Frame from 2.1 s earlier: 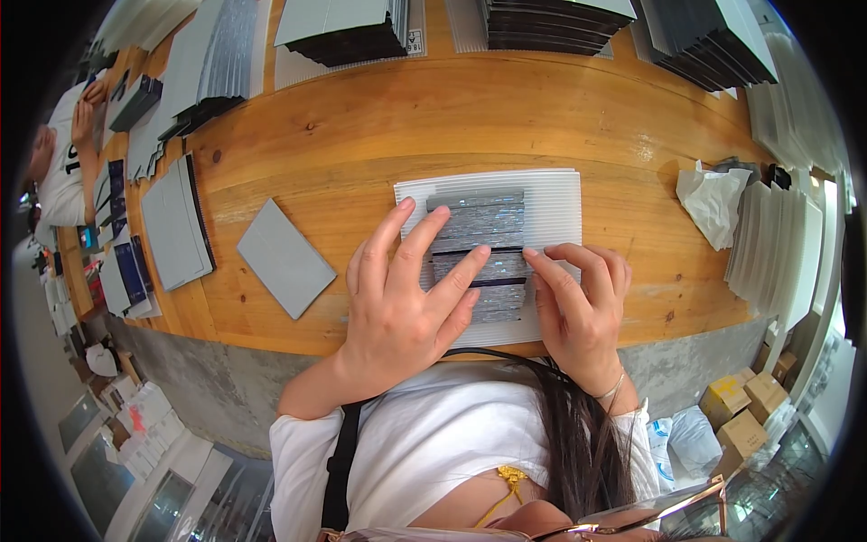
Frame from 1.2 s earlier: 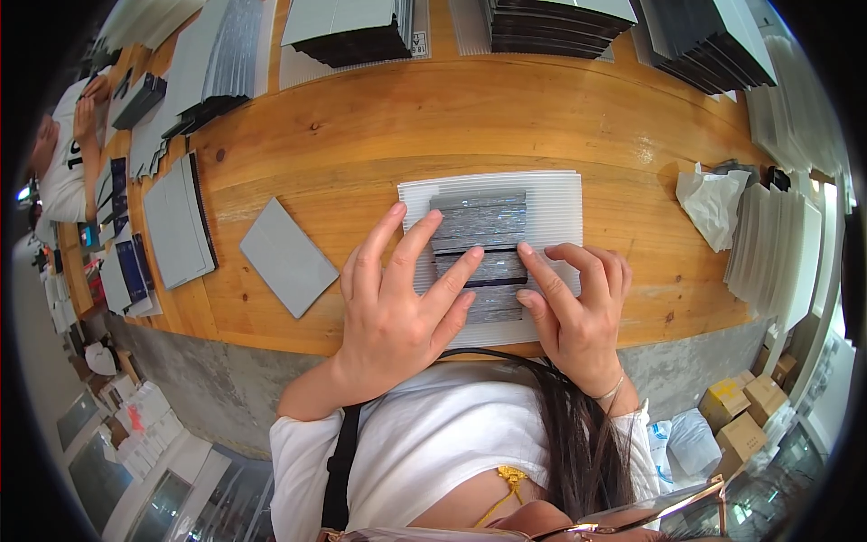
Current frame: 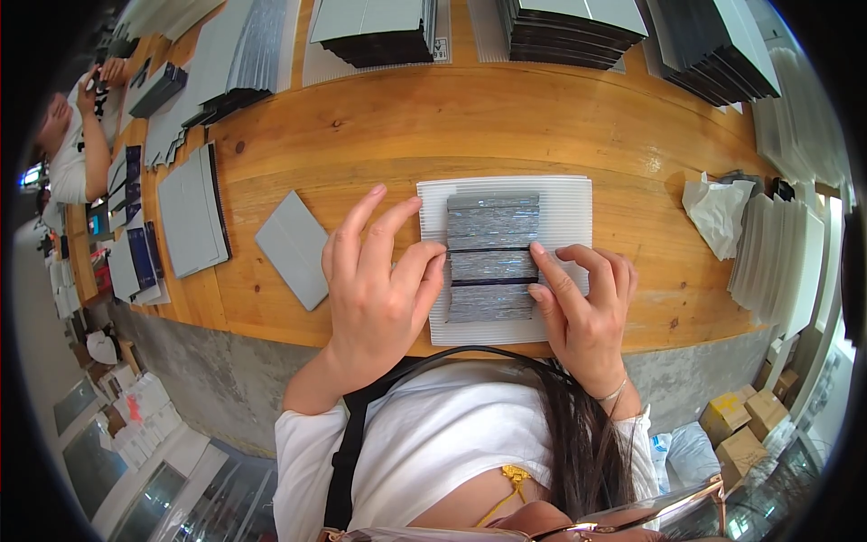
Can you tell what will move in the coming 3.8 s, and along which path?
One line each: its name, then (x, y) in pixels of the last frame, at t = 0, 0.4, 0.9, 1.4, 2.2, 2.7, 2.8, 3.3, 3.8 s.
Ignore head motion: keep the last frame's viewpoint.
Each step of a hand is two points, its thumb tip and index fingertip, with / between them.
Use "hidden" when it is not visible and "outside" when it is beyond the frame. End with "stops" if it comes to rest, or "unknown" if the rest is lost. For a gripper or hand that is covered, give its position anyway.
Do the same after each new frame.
thin gray strip: (488, 251) (487, 250) (441, 257) (408, 222) stops
left hand: (428, 261)/(428, 252) (426, 263)/(429, 254) (392, 270)/(392, 265) (404, 267)/(420, 235) (462, 287)/(478, 246) (468, 290)/(476, 245) (469, 290)/(476, 245) (476, 293)/(486, 247) (471, 294)/(477, 249)

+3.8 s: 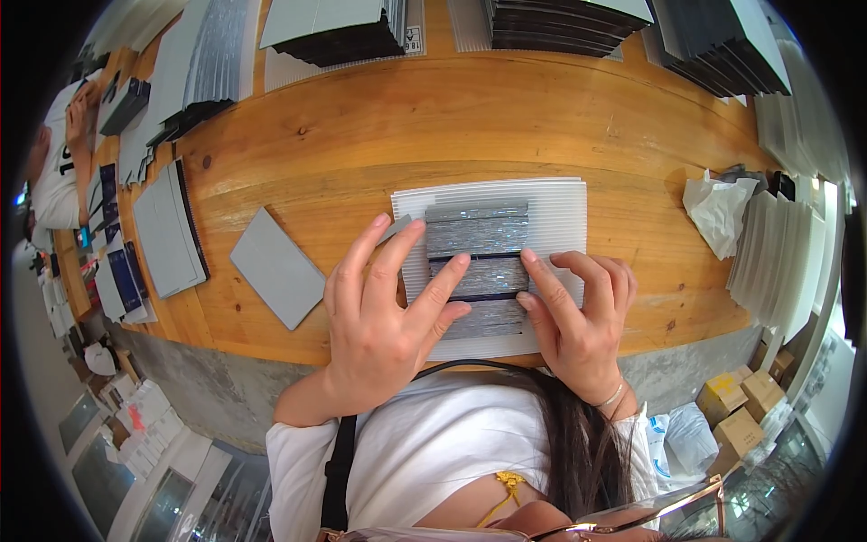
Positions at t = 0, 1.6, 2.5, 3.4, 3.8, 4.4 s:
left hand: (458, 307)/(462, 261) (382, 279)/(381, 270) (447, 337)/(422, 281) (408, 386)/(410, 206) (359, 349)/(383, 186) (356, 272)/(339, 209)

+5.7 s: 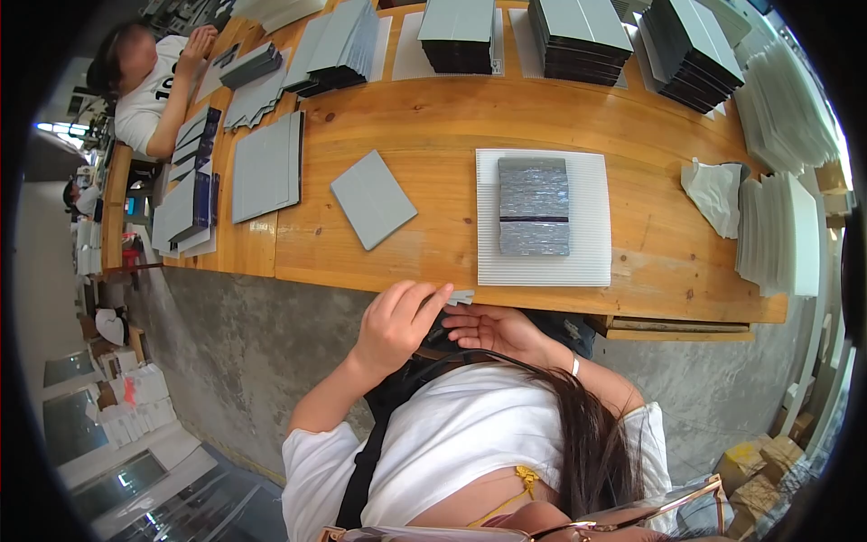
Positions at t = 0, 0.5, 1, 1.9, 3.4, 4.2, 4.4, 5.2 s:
stack of thin gray strips: (534, 206) (534, 206) (534, 206) (534, 206) (534, 206) (533, 213) (533, 206) (531, 242)
thin gray strip: (457, 295) (464, 310) (466, 313) hidden hidden hidden hidden hidden
thin gray strip: (457, 297) (466, 310) (471, 313) hidden hidden hidden hidden hidden
thin gray strip: (457, 298) (466, 311) (471, 313) hidden hidden hidden hidden hidden
left hand: (436, 310)/(445, 283) (437, 312)/(450, 296) (443, 313)/(458, 299) (559, 323)/(582, 309) (506, 242)/(471, 170) unknown
right hand: (471, 306)/(446, 311) (485, 312)/(461, 316) (496, 312)/(470, 313) (590, 362)/(584, 357) (625, 273)/(627, 192) (626, 221)/(617, 166) unknown

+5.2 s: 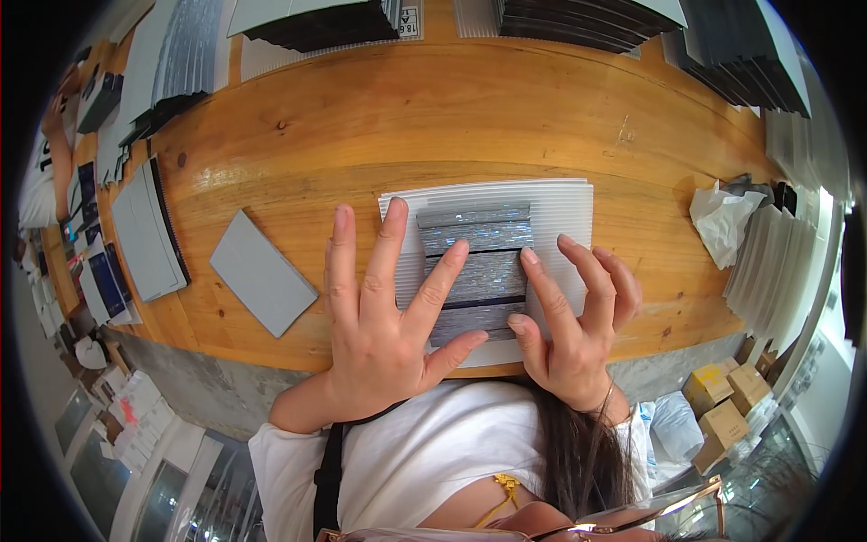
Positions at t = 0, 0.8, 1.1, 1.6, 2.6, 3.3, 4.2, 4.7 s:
thin gray strip: hidden hidden hidden hidden (454, 254) (361, 223) (355, 216) (355, 216)

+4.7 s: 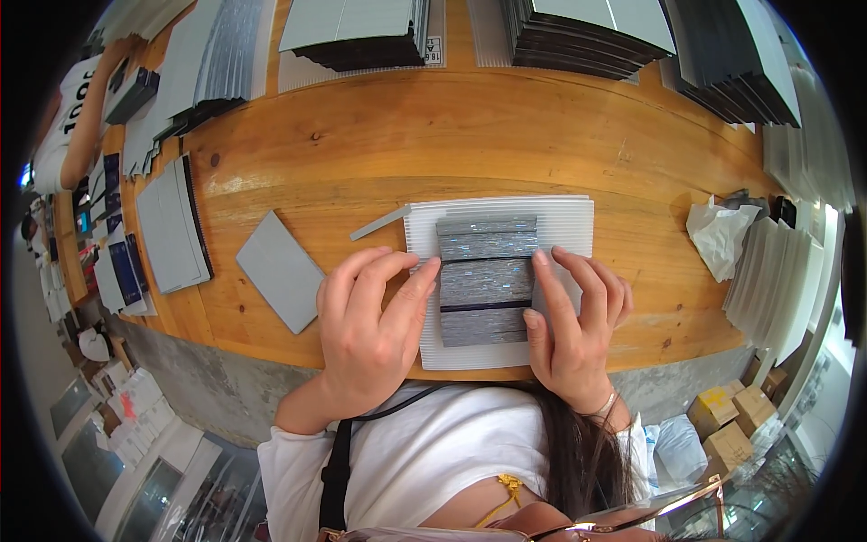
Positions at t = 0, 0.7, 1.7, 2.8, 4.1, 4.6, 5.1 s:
thin gray strip: (381, 222) (381, 222) (381, 222) (381, 222) (381, 222) (552, 316) (638, 367)
left hand: (420, 289)/(432, 263) (450, 381)/(401, 245) (478, 343)/(454, 262) (461, 345)/(414, 276) (479, 341)/(441, 256) (367, 235)/(363, 225) (596, 398)/(607, 391)
right hand: (527, 309)/(546, 257) (542, 329)/(573, 262) (537, 319)/(549, 275) (532, 323)/(544, 274) (522, 321)/(546, 266) (547, 310)/(574, 258) (674, 390)/(690, 370)

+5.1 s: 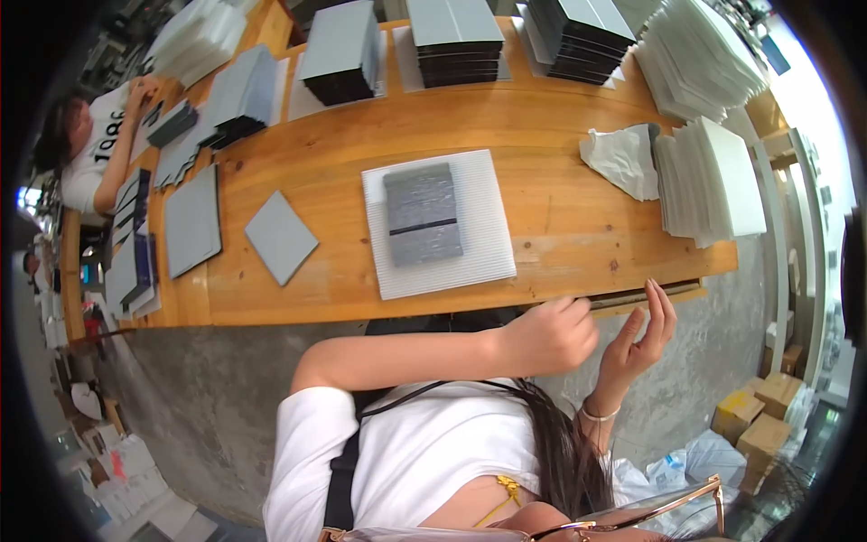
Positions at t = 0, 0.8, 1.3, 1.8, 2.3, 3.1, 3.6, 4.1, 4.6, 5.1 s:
gray rectangular plate: (280, 237) (280, 237) (280, 237) (280, 237) (280, 237) (280, 237) (280, 237) (280, 237) (292, 253) (299, 301)
crumpled white tissue: (622, 159) (609, 151) (512, 110) (546, 92) (598, 263) (620, 198) stops
dark gray rag: (652, 137) (652, 133) (549, 76) (561, 87) (573, 100) stops
left hand: (568, 345)/(576, 333) (376, 261)/(366, 241) (375, 266)/(370, 251) (342, 252)/(343, 245) (347, 257)/(347, 252) (365, 271)/(334, 218) (416, 302)/(372, 229) (254, 259)/(244, 241) (305, 316)/(325, 313) (307, 314)/(323, 315)
right hand: (642, 306)/(650, 283) (614, 159)/(620, 138) (520, 107)/(517, 98) (563, 93)/(564, 83) (585, 278)/(585, 271) (463, 274)/(456, 228) (469, 263)/(499, 189) (318, 227)/(298, 191) (295, 237)/(270, 214) (301, 286)/(266, 266)

